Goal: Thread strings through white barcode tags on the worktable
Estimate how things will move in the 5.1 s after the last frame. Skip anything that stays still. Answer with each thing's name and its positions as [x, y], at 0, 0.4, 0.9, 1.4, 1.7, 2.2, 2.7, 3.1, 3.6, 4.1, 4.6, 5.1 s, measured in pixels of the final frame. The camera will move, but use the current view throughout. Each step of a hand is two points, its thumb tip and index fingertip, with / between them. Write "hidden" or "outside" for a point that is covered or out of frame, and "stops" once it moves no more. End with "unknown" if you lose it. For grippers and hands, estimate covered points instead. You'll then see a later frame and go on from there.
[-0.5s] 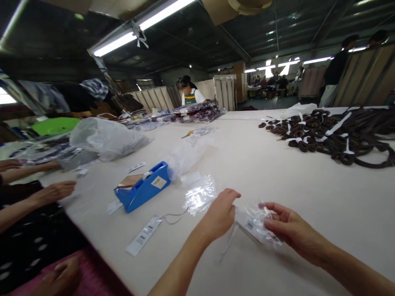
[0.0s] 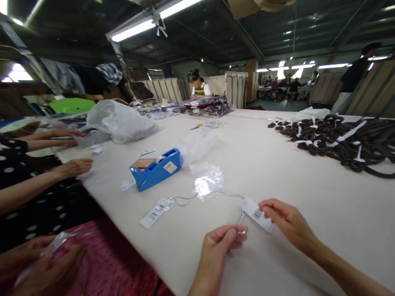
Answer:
white barcode tag with string: [258, 215] [258, 216] [257, 228] [261, 228] [264, 233] [264, 229] [264, 230] [273, 229] [294, 248] [252, 247] [246, 257] [233, 251]
small clear plastic sleeve: [238, 237] [231, 254] [231, 250] [254, 240] [262, 252] [261, 255] [255, 248] [265, 255] [257, 262] [248, 269] [239, 279] [224, 274]
left hand: [238, 229]/[245, 230] [231, 252]/[237, 255] [233, 248]/[240, 253] [255, 242]/[262, 244] [260, 257]/[269, 258] [260, 254]/[269, 257] [261, 247]/[265, 253] [280, 259]/[285, 255] [290, 284]/[292, 280] [241, 260]/[241, 279] [226, 272]/[233, 286] [225, 281]/[229, 295]
right hand: [262, 212]/[257, 212] [253, 217]/[241, 205] [271, 216]/[268, 211] [264, 205]/[265, 206] [242, 194]/[246, 196] [268, 185]/[270, 192] [310, 209]/[305, 208] [306, 202]/[300, 205] [292, 181]/[288, 183] [316, 218]/[310, 218] [253, 257]/[253, 264] [251, 257]/[249, 265]

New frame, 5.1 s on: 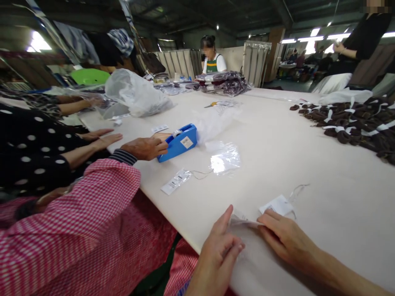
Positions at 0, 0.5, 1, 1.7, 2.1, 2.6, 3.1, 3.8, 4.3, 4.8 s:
white barcode tag with string: [246, 221] [251, 222] [264, 220] [263, 225] [264, 217] [275, 215] [268, 220] [268, 230] [263, 232] [256, 225]
small clear plastic sleeve: [238, 238] [239, 237] [238, 263] [240, 269] [240, 269] [240, 260] [247, 255] [249, 252] [247, 256] [247, 255]
left hand: [239, 244]/[242, 256] [238, 229]/[245, 238] [245, 243]/[250, 243] [251, 249]/[255, 251] [253, 245]/[258, 243] [251, 242]/[255, 237] [253, 240]/[259, 243] [254, 235]/[262, 240] [256, 234]/[264, 238] [249, 229]/[252, 232]
right hand: [263, 229]/[260, 235] [263, 228]/[258, 231] [284, 217]/[278, 217] [282, 218]/[275, 222] [281, 213]/[275, 218] [294, 214]/[287, 218] [285, 215]/[280, 221] [286, 222]/[280, 231] [278, 223]/[264, 220] [269, 208]/[267, 212]

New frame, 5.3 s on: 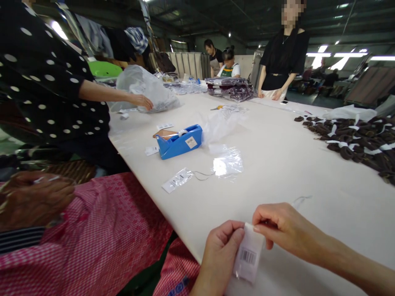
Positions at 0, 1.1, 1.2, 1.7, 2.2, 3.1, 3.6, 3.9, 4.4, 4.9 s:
white barcode tag with string: [249, 253] [166, 186] [172, 179] [182, 175] [183, 175] [177, 179] stops
white barcode tag with string: [274, 213] [274, 213] [274, 213] [274, 213] [281, 210] [277, 204] [278, 207] [274, 199] [278, 188] [290, 182]
small clear plastic sleeve: [247, 261] [165, 190] [173, 183] [181, 176] [181, 177] [174, 181] stops
small clear plastic sleeve: hidden hidden hidden hidden hidden hidden hidden [227, 161] [243, 190] [249, 187]
left hand: [247, 230]/[251, 233] [160, 183]/[165, 179] [169, 187]/[176, 185] [183, 184]/[185, 183] [182, 182]/[183, 181] [254, 210]/[263, 208] [255, 211]/[263, 212] [234, 181]/[235, 171] [239, 203]/[245, 197] [242, 188]/[245, 192]
right hand: [258, 228]/[258, 235] [183, 182]/[186, 185] [177, 179]/[181, 182] [257, 166]/[256, 171] [283, 218]/[275, 207] [274, 211]/[269, 212] [277, 213]/[272, 219] [276, 208]/[272, 213] [278, 200]/[276, 206] [283, 196]/[285, 203]

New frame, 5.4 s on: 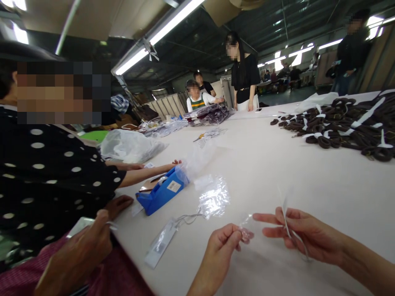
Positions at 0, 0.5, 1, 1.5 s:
white barcode tag with string: [285, 215] [281, 231] [278, 214] [274, 232]
small clear plastic sleeve: [246, 228] [248, 234] [249, 255] [255, 260]
left hand: [242, 230]/[249, 242] [250, 240]/[251, 241] [254, 250]/[249, 254] [261, 256]/[256, 258]
right hand: [280, 220]/[270, 219] [280, 240]/[262, 233] [285, 218]/[283, 227] [294, 233]/[278, 234]

